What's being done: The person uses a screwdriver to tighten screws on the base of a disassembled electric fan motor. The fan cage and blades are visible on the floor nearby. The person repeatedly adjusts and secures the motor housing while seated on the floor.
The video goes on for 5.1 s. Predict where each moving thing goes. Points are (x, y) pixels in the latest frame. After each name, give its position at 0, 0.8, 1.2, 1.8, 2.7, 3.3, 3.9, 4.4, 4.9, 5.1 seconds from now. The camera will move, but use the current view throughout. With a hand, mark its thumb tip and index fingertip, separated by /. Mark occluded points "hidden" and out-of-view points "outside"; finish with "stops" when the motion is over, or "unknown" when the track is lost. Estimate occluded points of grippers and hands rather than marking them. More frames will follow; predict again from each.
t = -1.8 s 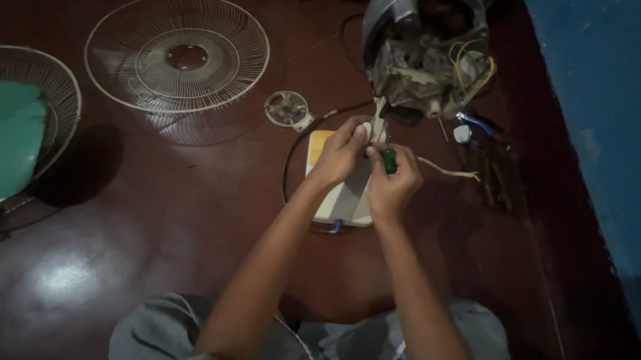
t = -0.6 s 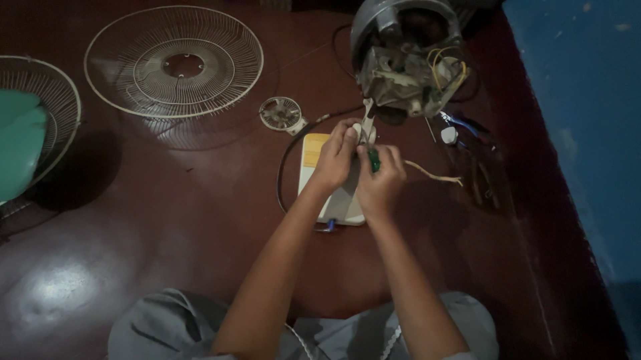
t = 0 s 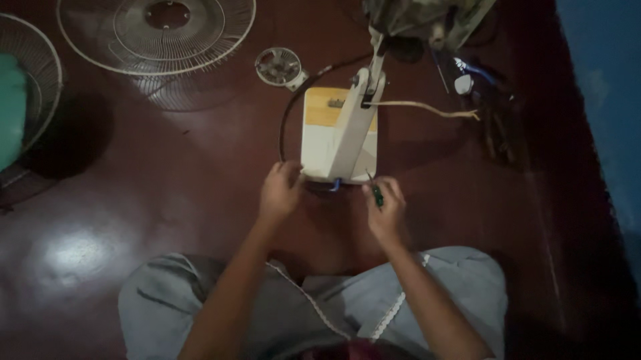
green-handled screwdriver: (376, 191) (367, 202) (366, 202) (363, 190) (379, 182) (391, 182) (394, 174) (399, 116) (402, 107) (404, 108)
left hand: (301, 175)/(298, 165) (305, 205)/(307, 198) (301, 204)/(304, 196) (366, 109)/(366, 101) (378, 98)/(383, 91) (370, 92)/(376, 83) (375, 99)/(379, 91) (375, 99)/(378, 90) (371, 98)/(379, 88) (366, 82)/(362, 66)
right hand: (364, 184)/(372, 181) (357, 199)/(364, 201) (355, 198)/(365, 205) (356, 187)/(356, 189) (368, 178)/(364, 178) (378, 178)/(372, 179) (380, 163)/(372, 168) (383, 107)/(381, 113) (380, 99)/(378, 102) (383, 95)/(380, 101)

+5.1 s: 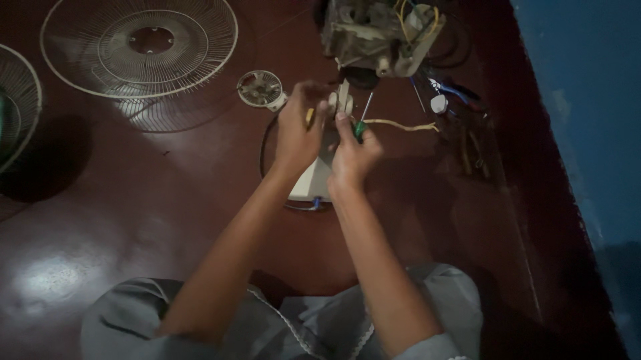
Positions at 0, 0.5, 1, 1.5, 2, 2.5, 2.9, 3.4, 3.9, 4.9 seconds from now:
green-handled screwdriver: (361, 125) (357, 122) (348, 123) (357, 131) (357, 131) (352, 134) (350, 132) (343, 146) (351, 129) (350, 128)
fan motor head with white neck: (377, 32) (371, 24) (360, 11) (361, 11) (360, 12) (359, 16) stops
left hand: (322, 102)/(319, 88) (335, 92)/(342, 90) (332, 94)/(336, 91) (325, 105)/(332, 93) (327, 105)/(333, 93) (326, 105)/(333, 96) (326, 107)/(331, 97) (324, 108)/(331, 97) (325, 109)/(324, 100) (323, 108)/(325, 99)
right hand: (340, 114)/(339, 119) (340, 115)/(339, 119) (337, 117)/(342, 116) (336, 127)/(337, 131) (336, 124)/(336, 130) (334, 127)/(338, 133) (332, 126)/(338, 127) (331, 136)/(340, 140) (333, 126)/(340, 130) (333, 127)/(341, 127)

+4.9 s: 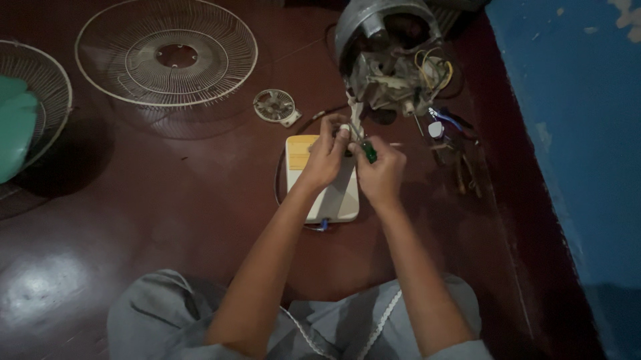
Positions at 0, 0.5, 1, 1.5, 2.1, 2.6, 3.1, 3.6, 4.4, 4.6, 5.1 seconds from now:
green-handled screwdriver: (368, 148) (369, 145) (376, 142) (383, 146) (373, 162) (384, 171) (369, 159) (373, 145) (382, 162) (381, 163) (371, 158)
left hand: (343, 129)/(344, 121) (342, 129)/(342, 120) (351, 149)/(354, 135) (354, 143)/(355, 136) (354, 143)/(354, 137) (352, 142)/(353, 135) (351, 140)/(352, 133) (348, 138)/(352, 129) (357, 143)/(357, 134) stops
right hand: (352, 146)/(359, 147) (348, 144)/(355, 143) (356, 142)/(361, 142) (367, 149)/(368, 146) (374, 173)/(376, 163) (376, 165)/(380, 157) (368, 166)/(372, 163) (375, 145)/(379, 149) (375, 165)/(389, 164) (374, 165)/(388, 167) (368, 161)/(379, 165)

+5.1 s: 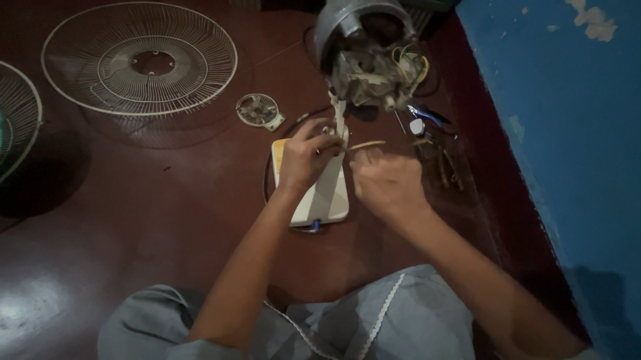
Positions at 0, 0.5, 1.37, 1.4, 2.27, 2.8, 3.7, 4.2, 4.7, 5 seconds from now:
green-handled screwdriver: (357, 160) (354, 161) (371, 162) (377, 159) (349, 152) (368, 156) (363, 158) (351, 175) (354, 165) (353, 165)
fan motor head with white neck: (371, 56) (370, 58) (367, 55) (367, 55) (374, 54) (381, 60) (364, 63) (364, 67) (363, 73) (355, 72)
left hand: (338, 147)/(339, 138) (339, 146)/(339, 138) (338, 145)/(344, 136) (337, 145)/(345, 136) (331, 154)/(325, 121) (345, 159)/(334, 127) (340, 110)/(333, 119) (351, 94)/(347, 100) (339, 86)/(342, 85) (342, 95)/(341, 92)
right hand: (353, 163)/(365, 167) (353, 168)/(364, 173) (374, 163)/(371, 179) (376, 164)/(375, 180) (341, 149)/(347, 147) (355, 154)/(353, 156) (351, 153)/(353, 158) (345, 169)/(341, 172) (346, 159)/(349, 151) (344, 158)/(346, 151)

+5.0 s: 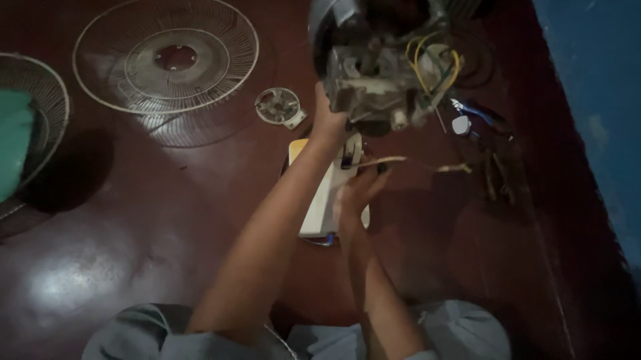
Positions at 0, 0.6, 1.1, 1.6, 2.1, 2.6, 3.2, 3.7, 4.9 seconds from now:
green-handled screwdriver: (381, 168) (377, 166) (377, 228) (377, 167) (370, 172) (368, 167) (359, 159) (367, 166) (350, 180)
fan motor head with white neck: (383, 60) (376, 32) (378, 31) (384, 27) (385, 34) (387, 31) (385, 35) stops
right hand: (370, 160)/(373, 152) (370, 164)/(381, 153) (373, 219)/(375, 209) (362, 162)/(366, 166) (358, 167)/(364, 164) (359, 167)/(365, 165) (356, 164)/(366, 164) (350, 165)/(372, 171) (364, 171)/(363, 173)

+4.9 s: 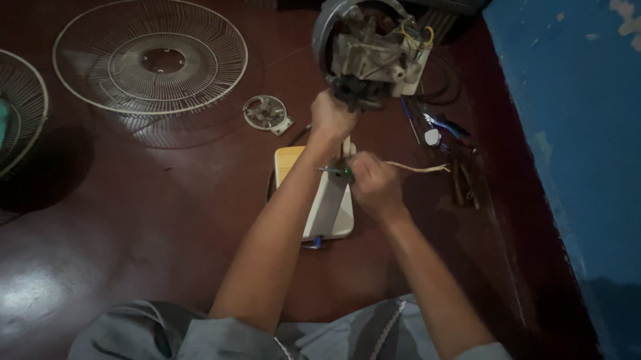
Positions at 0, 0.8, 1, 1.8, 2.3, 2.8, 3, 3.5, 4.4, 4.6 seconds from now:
green-handled screwdriver: (342, 172) (344, 171) (366, 185) (341, 175) (351, 155) (358, 154) (356, 152) (360, 157) (360, 163) (351, 169)

